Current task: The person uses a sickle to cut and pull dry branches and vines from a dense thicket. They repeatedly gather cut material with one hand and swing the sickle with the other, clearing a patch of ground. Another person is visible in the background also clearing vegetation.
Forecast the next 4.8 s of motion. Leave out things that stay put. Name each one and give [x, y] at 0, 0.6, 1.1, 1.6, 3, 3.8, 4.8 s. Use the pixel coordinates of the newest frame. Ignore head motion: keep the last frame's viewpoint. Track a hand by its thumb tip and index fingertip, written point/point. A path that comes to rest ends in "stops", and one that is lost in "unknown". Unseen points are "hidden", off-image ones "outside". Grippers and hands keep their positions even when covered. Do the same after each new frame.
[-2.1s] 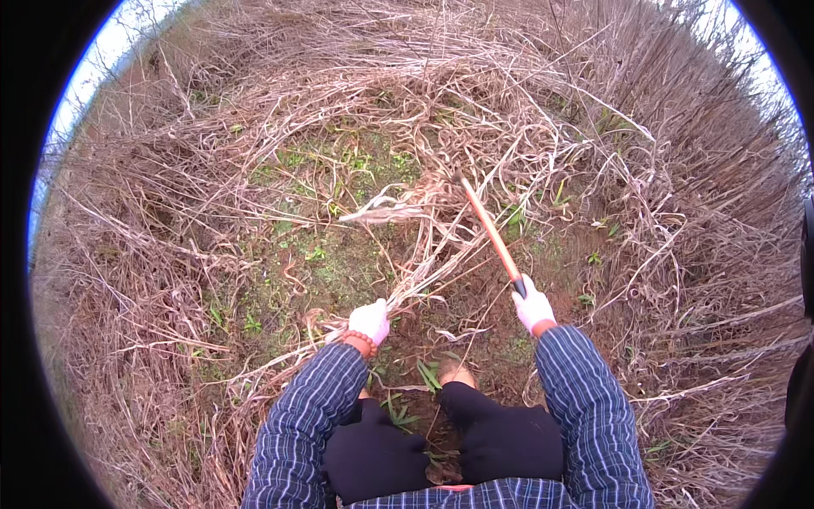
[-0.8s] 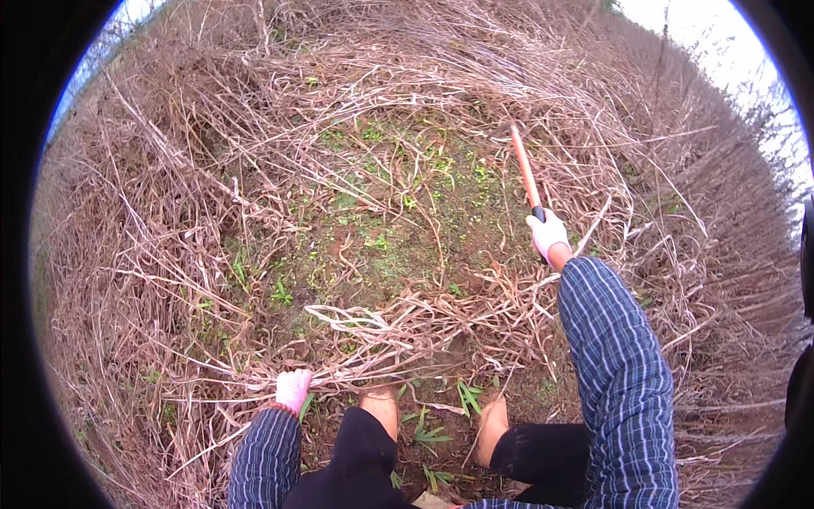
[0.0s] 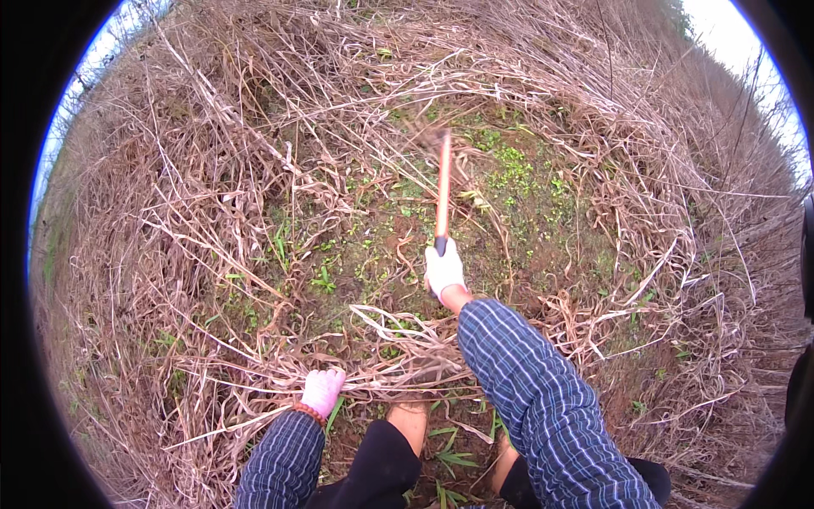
orange-handled sickle: [443, 197] [475, 347] [486, 423] [511, 262] [743, 345] [706, 327] [470, 205]
bundle of long dry grass: [401, 365] [418, 342] [454, 341] [423, 347] [100, 271] [181, 382] [177, 382]
left hand: [336, 383]/[338, 377] [344, 367]/[348, 353] [395, 356]/[411, 310] [382, 357]/[382, 347] unknown
right hand: [430, 252]/[441, 243] [489, 436]/[508, 405] outside/[528, 485] [533, 352]/[547, 323] [679, 430]/[688, 397] [651, 414]/[659, 382] [477, 263]/[484, 258]

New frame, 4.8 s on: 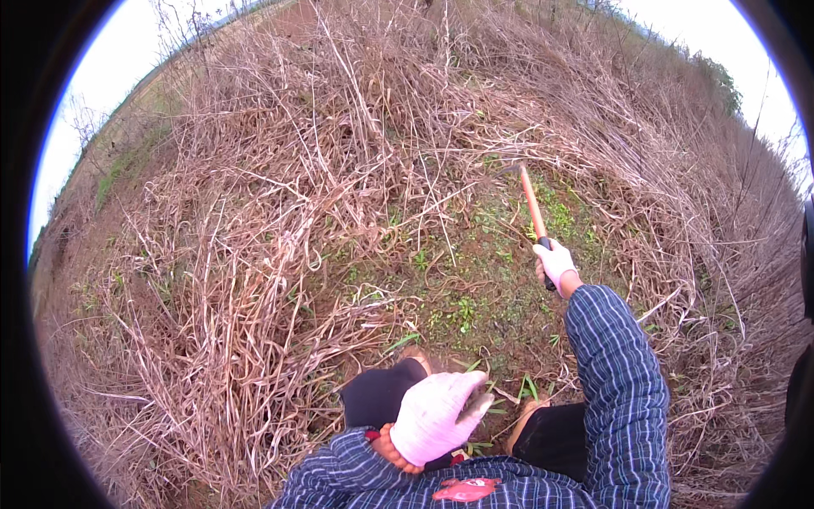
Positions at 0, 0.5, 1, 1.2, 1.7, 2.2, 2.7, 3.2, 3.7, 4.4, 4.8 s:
orange-handled sickle: [534, 214] [448, 231] [451, 258] [449, 336] [480, 245] [420, 236] [421, 235] [423, 241] [422, 239] [468, 318] [394, 191]
left hand: [494, 399]/[487, 379] [448, 372]/[440, 348] [477, 396]/[472, 376] [491, 414]/[483, 399] [476, 411]/[467, 396] [455, 390]/[451, 367] [466, 405]/[467, 385] [480, 402]/[476, 384] [477, 407]/[472, 387] [481, 414]/[469, 397] [466, 408]/[457, 388]
right hand: [533, 246]/[537, 246] [443, 272]/[455, 260] [447, 303]/[451, 298] [457, 391]/[460, 382] [472, 289]/[478, 281] [420, 275]/[422, 272] [418, 265]/[419, 267] [417, 263]/[421, 271] [418, 258]/[420, 268] [487, 384]/[488, 375] [431, 253]/[436, 230]

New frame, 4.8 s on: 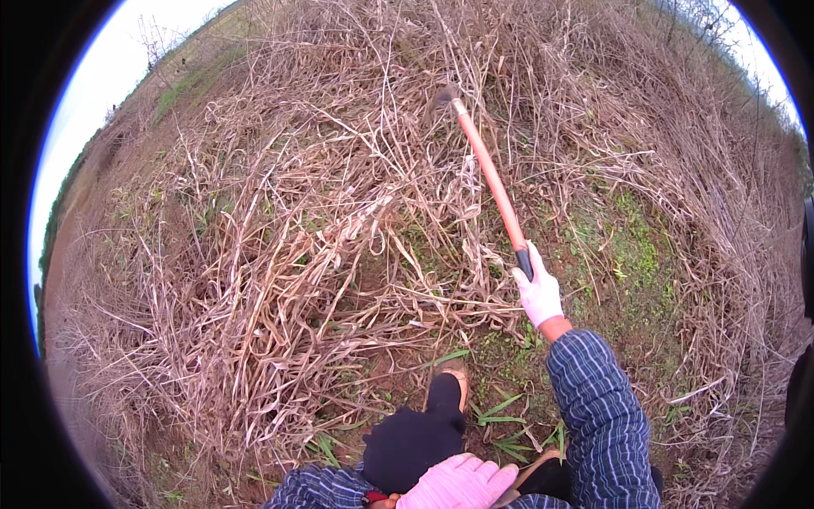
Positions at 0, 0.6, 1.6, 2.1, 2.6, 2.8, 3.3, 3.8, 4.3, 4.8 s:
orange-handled sickle: [495, 182] [378, 190] [578, 305] [400, 167] [510, 269] [559, 332] [534, 271] [514, 312] [559, 341] [588, 304]
bundle of long dry grass: [295, 267] [295, 267] [295, 267] [295, 267] [295, 267] [295, 267] [295, 267] [281, 259] [260, 282] [260, 277]
bundle of dry stalks with curled leaves: [471, 216] [471, 216] [495, 190] [479, 177] [479, 185] [506, 219] [489, 224] stops
left hand: [506, 493]/[506, 472] [471, 442]/[480, 427] outside/[533, 502] [487, 474]/[495, 461] [521, 492]/[531, 480] [548, 507]/[551, 491] [374, 361]/[380, 341] [242, 299]/[238, 281] [320, 325]/[314, 311] [479, 304]/[461, 245]
right hand: [517, 271]/[530, 244] [397, 229]/[404, 209] [610, 384]/[622, 353] [432, 210]/[434, 186] [562, 336]/[561, 304] [599, 406]/[605, 378] [569, 370]/[583, 335] [553, 378]/[560, 348] [560, 447]/[583, 417] [568, 379]/[589, 362]

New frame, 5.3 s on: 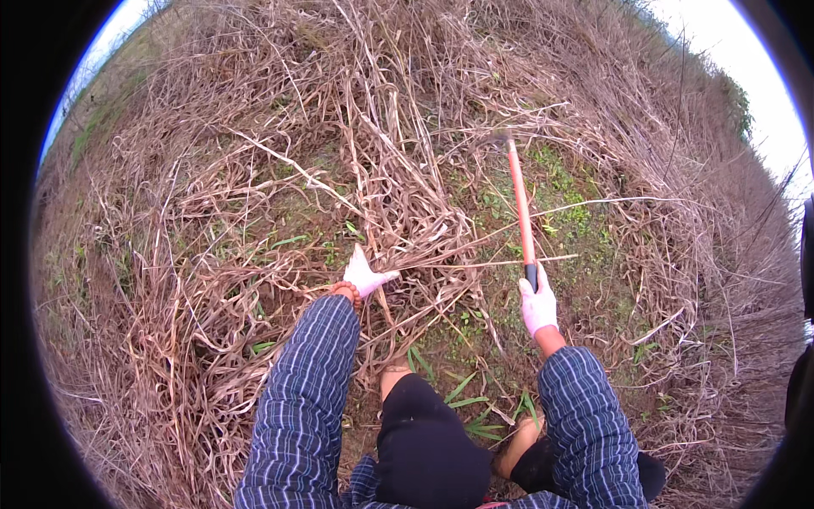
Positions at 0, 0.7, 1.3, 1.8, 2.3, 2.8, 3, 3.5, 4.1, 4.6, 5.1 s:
orange-handled sickle: [523, 213] [486, 343] [467, 359] [456, 358] [570, 290] [494, 249] [531, 223] [706, 295] [688, 267] [664, 264] [658, 308]
bundle of dry stalks with curled leaves: [401, 210] [404, 237] [408, 250] [387, 233] [368, 245] [361, 261] [337, 277] [140, 344] [117, 453] [152, 415] [165, 377]
long thin pale reed: [560, 209] [573, 336] [578, 428] [573, 425] [594, 441] [527, 461] [517, 461] [498, 420] [403, 302] [429, 315] [429, 315]
left hand: [397, 276]/[355, 243] [378, 303]/[369, 307] [385, 282]/[331, 260] [385, 250]/[330, 237] [385, 261]/[373, 270] [371, 267]/[369, 265] [343, 279]/[343, 272] [113, 317]/[116, 303] [104, 460]/[107, 468] [169, 435]/[169, 433] [186, 422]/[174, 423]
right hand: [521, 281]/[538, 262] [499, 434]/[514, 404] [494, 455]/[512, 415] [494, 461]/[501, 426] [548, 397]/[564, 375] [508, 343]/[515, 319] [538, 327]/[546, 300] [667, 389]/[673, 363] [659, 333]/[659, 325] [641, 339]/[644, 327] [631, 367]/[632, 349]

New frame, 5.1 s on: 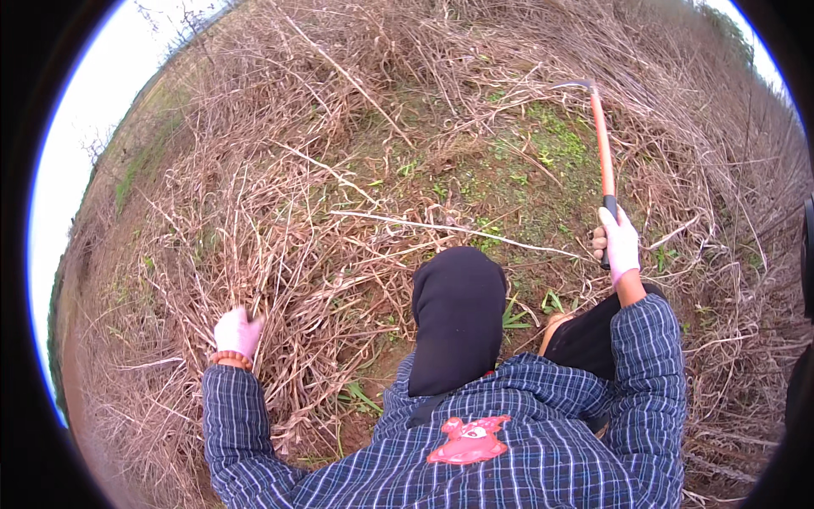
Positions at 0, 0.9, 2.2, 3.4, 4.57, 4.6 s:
orange-handled sickle: [605, 159] [675, 129] [623, 178] [466, 187] [553, 208] [554, 207]
small handful of dry leaves: hidden hidden [416, 239] [421, 240] [400, 274] [405, 267]
left hand: [259, 317]/[248, 321] [171, 348]/[160, 339] [395, 227]/[366, 198] [406, 262]/[391, 230] [366, 284]/[374, 267] [373, 272]/[382, 252]
right hand: [601, 210]/[604, 203] [647, 202]/[652, 191] [618, 266]/[622, 264] [491, 237]/[497, 236] [577, 279]/[581, 288] [577, 279]/[581, 288]

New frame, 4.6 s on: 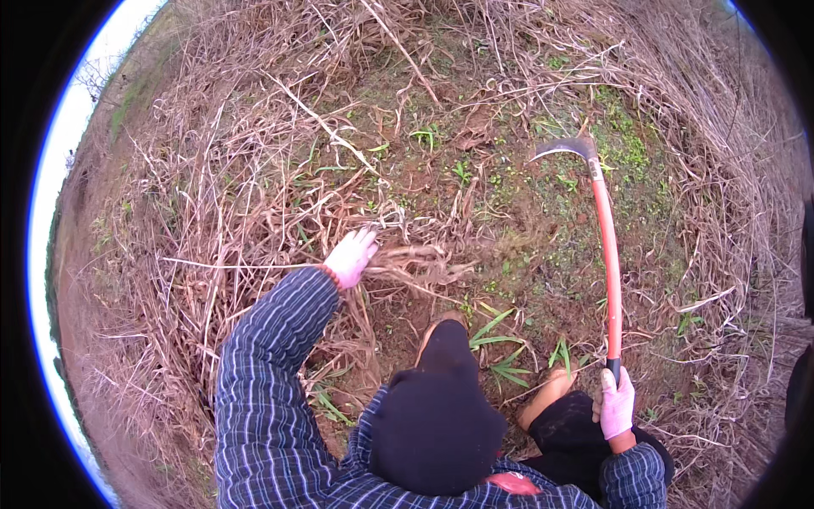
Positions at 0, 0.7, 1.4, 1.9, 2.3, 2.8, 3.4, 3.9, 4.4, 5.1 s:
orange-handled sickle: [610, 261] [616, 247] [608, 233] [524, 103] [441, 115] [498, 217] [522, 231] [521, 120] [440, 86] [414, 218]
small handful of dry leaves: [401, 265] [427, 238] [284, 185] [280, 244] [265, 245] hidden hidden hidden hidden hidden
long dry branch: [398, 45] [398, 45] [398, 45] [398, 45] [398, 45] [346, 31] [310, 115] [271, 195] [298, 333] [248, 242]
short pale dry stalk: [324, 126] [324, 126] [324, 126] [324, 126] [324, 126] [324, 126] [341, 149] [317, 224] [353, 316] [260, 169]
left hand: [360, 269]/[375, 243] [393, 247]/[397, 235] [262, 225]/[258, 225] [281, 274]/[271, 282] [255, 285]/[224, 269] [374, 86]/[399, 70] [363, 169]/[368, 161] [338, 233]/[335, 235] [364, 317]/[356, 318] [330, 167]/[309, 125]
right hand: [604, 370]/[603, 375] [606, 363]/[604, 367] [602, 360]/[601, 360] [533, 170]/[538, 183] [465, 189]/[473, 202] [534, 328]/[549, 326] [542, 340]/[549, 348] [522, 184]/[526, 196] [438, 121]/[443, 135] [488, 314]/[501, 309]

